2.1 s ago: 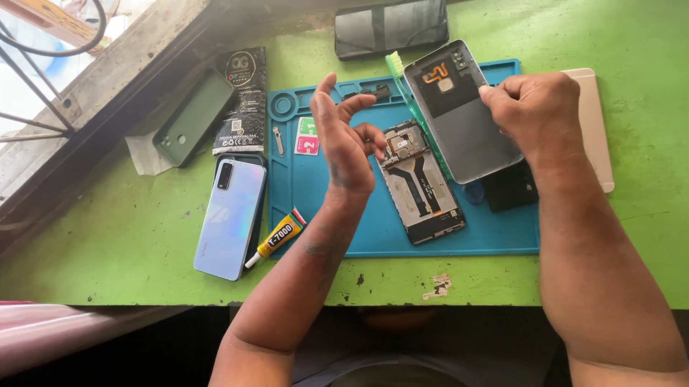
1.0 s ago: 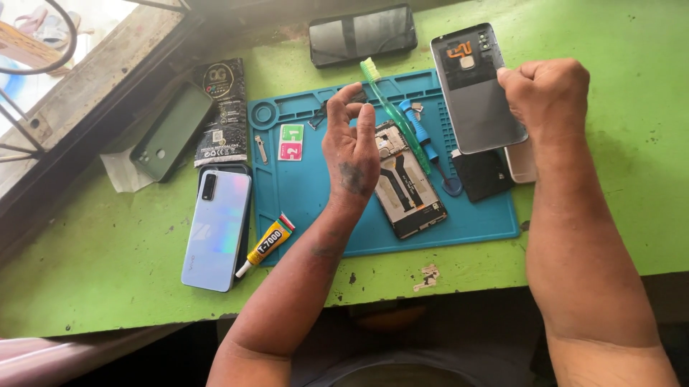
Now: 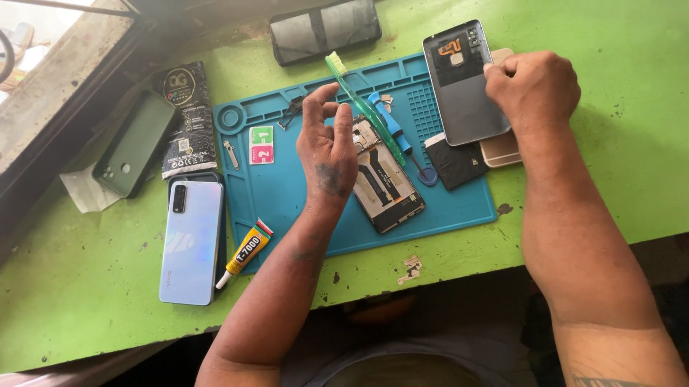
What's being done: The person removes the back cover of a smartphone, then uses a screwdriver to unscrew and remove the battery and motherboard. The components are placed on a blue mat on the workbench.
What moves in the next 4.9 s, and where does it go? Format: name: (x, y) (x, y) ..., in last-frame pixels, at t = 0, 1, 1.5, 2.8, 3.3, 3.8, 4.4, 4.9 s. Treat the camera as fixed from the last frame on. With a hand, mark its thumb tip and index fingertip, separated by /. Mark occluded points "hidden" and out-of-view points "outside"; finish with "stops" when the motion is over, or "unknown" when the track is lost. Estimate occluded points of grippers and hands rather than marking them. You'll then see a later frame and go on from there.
black phone battery: (455, 159) (455, 159) (455, 159) (444, 162) (417, 126) (406, 119) (402, 108) (380, 104)
left hand: (342, 108)/(338, 89) (458, 187)/(430, 140) (455, 192)/(436, 136) (439, 201)/(429, 118) (421, 167)/(392, 91) (387, 131)/(372, 84) (403, 128)/(384, 106) (368, 112)/(367, 99)
right hand: (494, 66)/(499, 81) (523, 43)/(508, 62) (489, 49)/(479, 63) (468, 62)/(467, 83) (429, 117)/(423, 118) (424, 121)/(418, 113) (403, 110)/(409, 109) (379, 128)/(374, 109)

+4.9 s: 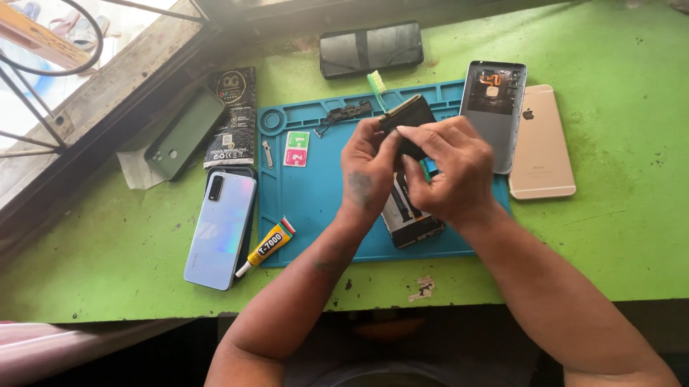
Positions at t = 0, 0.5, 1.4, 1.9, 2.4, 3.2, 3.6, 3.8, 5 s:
black phone battery: (409, 126) (399, 144) (416, 163) (402, 181) (394, 184) (397, 182) (396, 183) (395, 183) (424, 122)
left hand: (396, 132)/(397, 120) (388, 137)/(380, 105) (341, 114)/(344, 89) (345, 113)/(348, 88) (352, 115)/(353, 91) (376, 120)/(377, 99) (370, 119)/(372, 97) (357, 116)/(359, 93) (354, 117)/(359, 96)
right hand: (404, 148)/(402, 130) (421, 152)/(398, 145) (438, 165)/(422, 163) (420, 182)/(406, 179) (413, 186)/(398, 185) (414, 189)/(398, 188) (414, 189)/(399, 187) (415, 189)/(399, 187) (444, 130)/(429, 116)

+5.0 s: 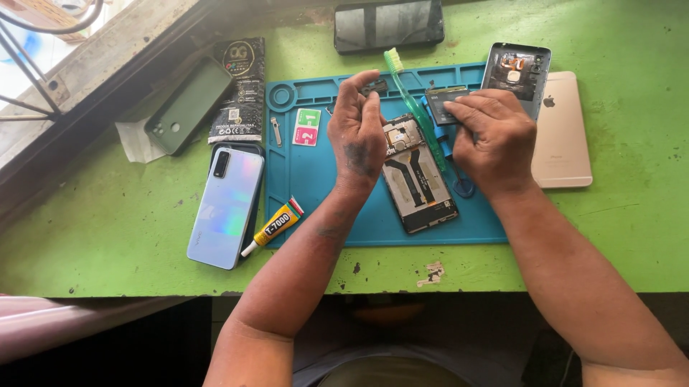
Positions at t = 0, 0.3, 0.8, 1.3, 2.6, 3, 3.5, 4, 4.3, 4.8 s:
black phone battery: (449, 106) (446, 107) (446, 109) (448, 112) (464, 118) stops
blue precision screwdriver: (439, 132) (439, 132) (439, 132) (439, 132) (439, 132) (439, 132) (469, 154) (473, 161) (467, 150) (464, 79)
left hand: (372, 98)/(378, 75) (371, 99)/(378, 73) (388, 103)/(390, 77) (402, 110)/(406, 86) (402, 118)/(412, 82) (403, 118)/(411, 76) (399, 114)/(410, 78) (398, 115)/(410, 87) (402, 119)/(419, 90) (394, 115)/(405, 78)
right hand: (465, 117)/(450, 101) (473, 119)/(449, 106) (467, 133)/(445, 103) (475, 136)/(452, 107) (452, 150)/(453, 136) (452, 153)/(454, 132) (475, 165)/(464, 139) (488, 177)/(464, 144) (496, 170)/(468, 121) (460, 108)/(466, 89)

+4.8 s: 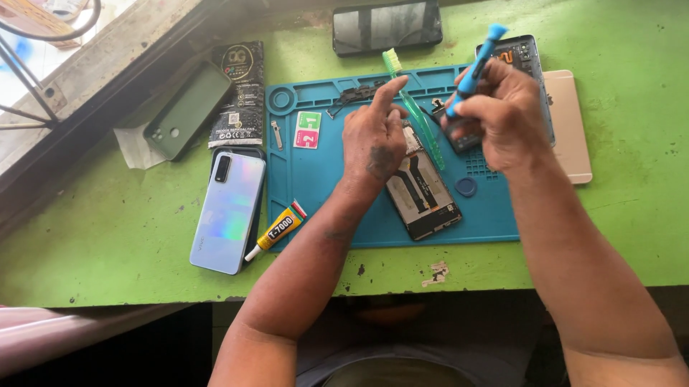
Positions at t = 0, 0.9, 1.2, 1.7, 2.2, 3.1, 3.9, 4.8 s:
blue precision screwdriver: (469, 82) (428, 71) (417, 76) (414, 79) (413, 80) (409, 83) (393, 86) (355, 98)
left hand: (393, 116)/(403, 80) (384, 114)/(394, 81) (387, 116)/(394, 77) (388, 117)/(395, 78) (388, 118)/(395, 78) (395, 128)/(394, 74) (392, 136)/(402, 78) (400, 134)/(404, 80)
right hand: (458, 108)/(464, 89) (436, 100)/(474, 36) (434, 102)/(469, 42) (431, 103)/(463, 45) (428, 101)/(458, 47) (417, 89)/(436, 55) (414, 90)/(415, 58) (425, 87)/(433, 46)

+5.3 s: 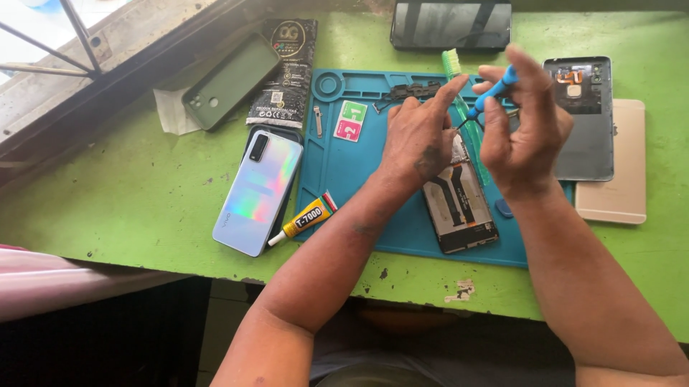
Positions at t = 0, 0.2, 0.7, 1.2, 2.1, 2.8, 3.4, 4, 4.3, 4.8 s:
left hand: (450, 133)/(464, 76) (446, 130)/(465, 72) (434, 134)/(460, 74) (428, 132)/(464, 72) (431, 130)/(458, 70) (437, 128)/(458, 109) (442, 126)/(461, 111) (471, 121)/(474, 100) (477, 116)/(464, 115) (474, 118)/(477, 99)
right hand: (496, 94)/(513, 54) (493, 90)/(509, 63) (489, 96)/(496, 66) (485, 96)/(489, 65) (485, 87)/(502, 36) (499, 93)/(512, 43) (496, 91)/(512, 47) (496, 86)/(490, 66) (475, 95)/(483, 65) (497, 87)/(541, 29)

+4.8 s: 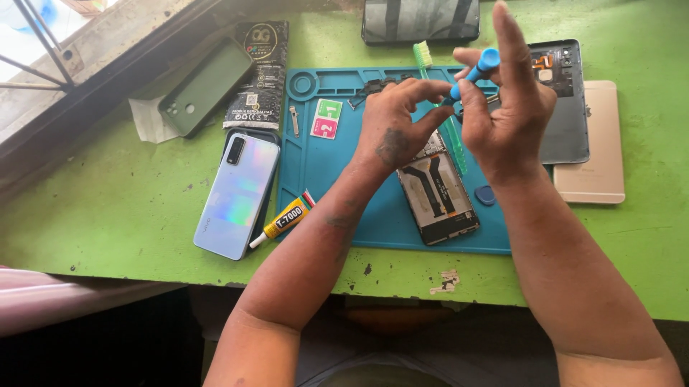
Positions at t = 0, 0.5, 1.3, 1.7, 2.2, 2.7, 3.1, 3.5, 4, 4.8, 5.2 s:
blue precision screwdriver: (466, 83) (463, 84) (454, 92) (460, 87) (459, 89) (462, 87) (465, 86) (470, 84) (493, 74) (492, 84) (486, 87)
left hand: (452, 109)/(453, 90) (415, 119)/(436, 91) (425, 126)/(424, 121) (424, 126)/(424, 122) (425, 126)/(424, 121) (424, 124)/(424, 121) (424, 124)/(424, 121) (425, 124)/(425, 121) (436, 120)/(431, 110) (390, 120)/(396, 117) (423, 130)/(424, 124)
right hand: (470, 75)/(503, 13) (462, 82)/(472, 40) (454, 84)/(461, 47) (464, 86)/(491, 24) (463, 83)/(472, 39) (463, 80)/(479, 32) (468, 79)/(490, 25) (470, 77)/(499, 26) (506, 65)/outside (497, 69)/(540, 8) (490, 74)/(527, 15)

